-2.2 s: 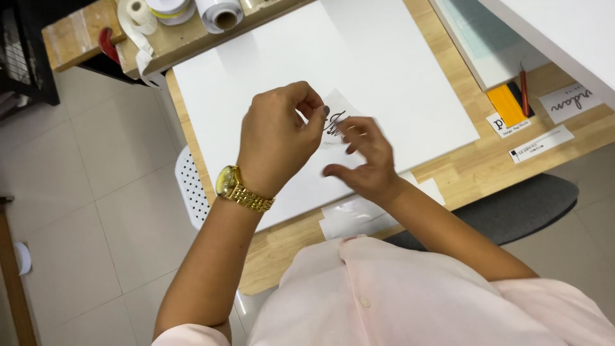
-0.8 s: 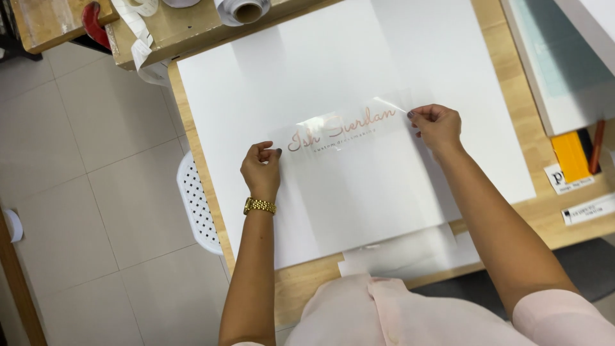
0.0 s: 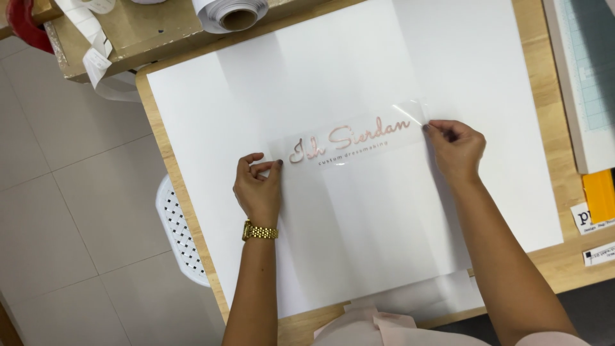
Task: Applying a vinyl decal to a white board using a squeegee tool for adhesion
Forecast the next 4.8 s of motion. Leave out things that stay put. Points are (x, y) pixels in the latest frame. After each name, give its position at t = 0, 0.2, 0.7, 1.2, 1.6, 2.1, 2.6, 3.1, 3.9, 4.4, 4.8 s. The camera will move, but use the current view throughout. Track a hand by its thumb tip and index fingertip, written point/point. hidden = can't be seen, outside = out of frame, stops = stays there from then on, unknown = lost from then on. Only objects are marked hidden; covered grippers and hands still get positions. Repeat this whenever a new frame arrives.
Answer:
right hand: (429, 131)/(431, 125) (430, 129)/(432, 124) (428, 126)/(430, 122) (427, 127)/(429, 122) (424, 119)/(426, 116) (425, 125)/(426, 121) stops

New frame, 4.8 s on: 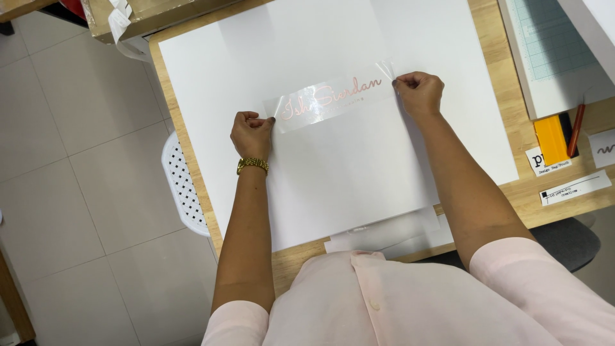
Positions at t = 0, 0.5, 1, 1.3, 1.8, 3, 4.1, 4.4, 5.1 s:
orange and black squeegee: (554, 138) (554, 138) (554, 138) (554, 138) (554, 138) (553, 137) (355, 98) (381, 93) (322, 97)
left hand: (271, 122)/(258, 118) (271, 122)/(258, 118) (271, 121)/(258, 117) (271, 122)/(258, 117) (274, 122)/(262, 118) (268, 123)/(264, 110) (275, 121)/(268, 111) stops
right hand: (397, 86)/(396, 81) (398, 86)/(397, 82) (399, 86)/(397, 83) (399, 85)/(406, 78) (297, 129)/(320, 94) (531, 140)/(575, 123) (347, 103)/(370, 85) (372, 89)/(400, 74) (314, 100)/(339, 87)

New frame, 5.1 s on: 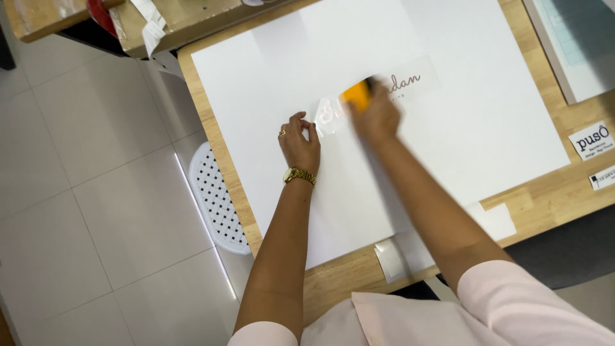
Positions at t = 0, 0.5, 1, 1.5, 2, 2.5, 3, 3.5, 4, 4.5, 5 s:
orange and black squeegee: (360, 96) (351, 93) (342, 105) (417, 87) (418, 84) (426, 84) (424, 97) (361, 120) (349, 102) (517, 87) (560, 99)
left hand: (311, 127)/(305, 116) (310, 128)/(304, 117) (308, 129)/(302, 118) (305, 129)/(307, 116) (306, 129)/(304, 118) (307, 129)/(306, 117) (306, 129)/(304, 116) (307, 128)/(303, 116) (306, 129)/(301, 115) (307, 126)/(298, 112) (325, 125)/(323, 114)
right hand: (349, 102)/(373, 86) (344, 103)/(361, 75) (331, 113)/(347, 86) (407, 80)/(435, 71) (406, 80)/(436, 66) (410, 81)/(443, 67) (411, 95)/(441, 78) (349, 128)/(371, 105) (335, 109)/(357, 91) (498, 77)/(533, 75) (473, 71)/(498, 55)

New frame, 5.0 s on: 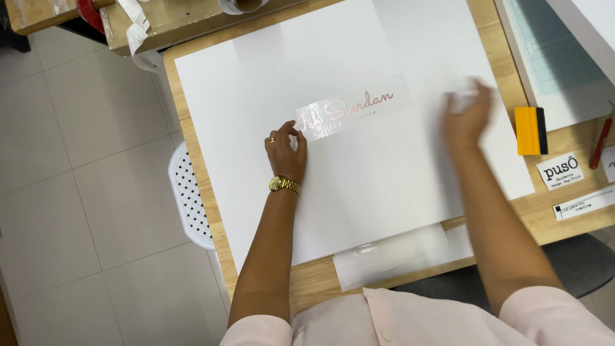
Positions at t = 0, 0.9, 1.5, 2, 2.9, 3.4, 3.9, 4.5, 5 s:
clear decal transfer film: (348, 109) (356, 108) (358, 111) (360, 117) (371, 122) (387, 124) (398, 126) (413, 127) (425, 126)
left hand: (298, 134)/(295, 123) (337, 162)/(292, 111) stops
right hand: (449, 94)/(473, 81) (326, 128)/(333, 115) (344, 131)/(351, 120) (364, 135)/(372, 125) (400, 140)/(407, 130) (422, 144)/(428, 134) (442, 144)/(448, 135) (457, 141)/(465, 134) (477, 149)/(481, 140)

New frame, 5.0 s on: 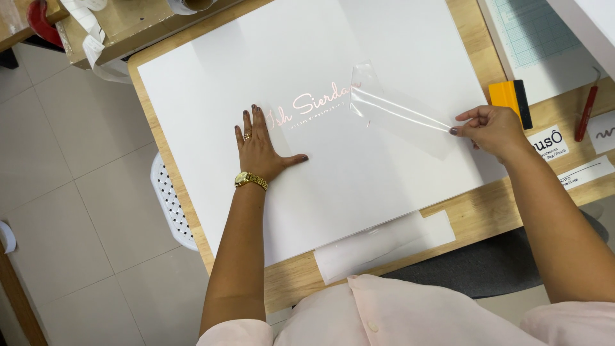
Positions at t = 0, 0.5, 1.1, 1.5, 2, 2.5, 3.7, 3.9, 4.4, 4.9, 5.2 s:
clear decal transfer film: (399, 111) (424, 110) (441, 119) (455, 123) (465, 133) (440, 284) (360, 277) (460, 308) outside outside outside
left hand: (308, 157)/(257, 108) (307, 157)/(256, 109) (392, 141)/(383, 120) (403, 129)/(391, 122) (408, 132)/(405, 133) (432, 292)/(392, 248) (282, 311)/(262, 277) (378, 328)/(371, 283) (464, 263)/(460, 267) (427, 239)/(427, 240) (432, 232)/(430, 231)
right hand: (452, 131)/(457, 121) (490, 134)/(492, 129) (503, 140)/(492, 122) (510, 146)/(503, 121) (542, 133)/(530, 125) (438, 269)/(433, 261) (399, 275)/(401, 264) (533, 305)/(547, 299) outside outside outside

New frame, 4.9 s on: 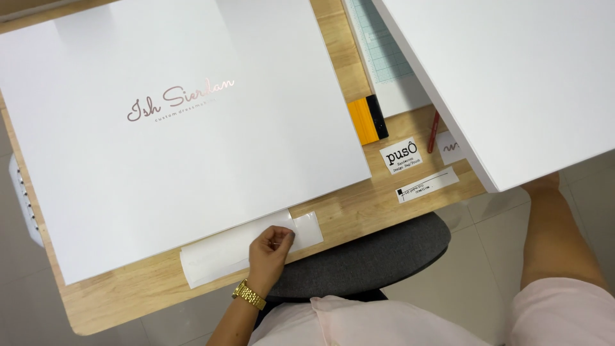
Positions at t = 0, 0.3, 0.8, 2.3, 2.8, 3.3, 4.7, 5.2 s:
white board with rose-gold lettering: (183, 113) (183, 113) (184, 111) outside outside outside outside hidden
plain white board: (519, 72) (519, 72) (519, 72) (519, 72) (519, 72) (519, 72) (532, 33) (461, 133)
left hand: (291, 235)/(291, 236) (296, 228)/(295, 227) (105, 231)/(58, 242) outside outside outside (203, 174)/(200, 165) (148, 80)/(153, 80)
right hand: (520, 158)/(543, 144) (526, 182)/(555, 166) (366, 155)/(374, 140) (451, 52)/outside unknown

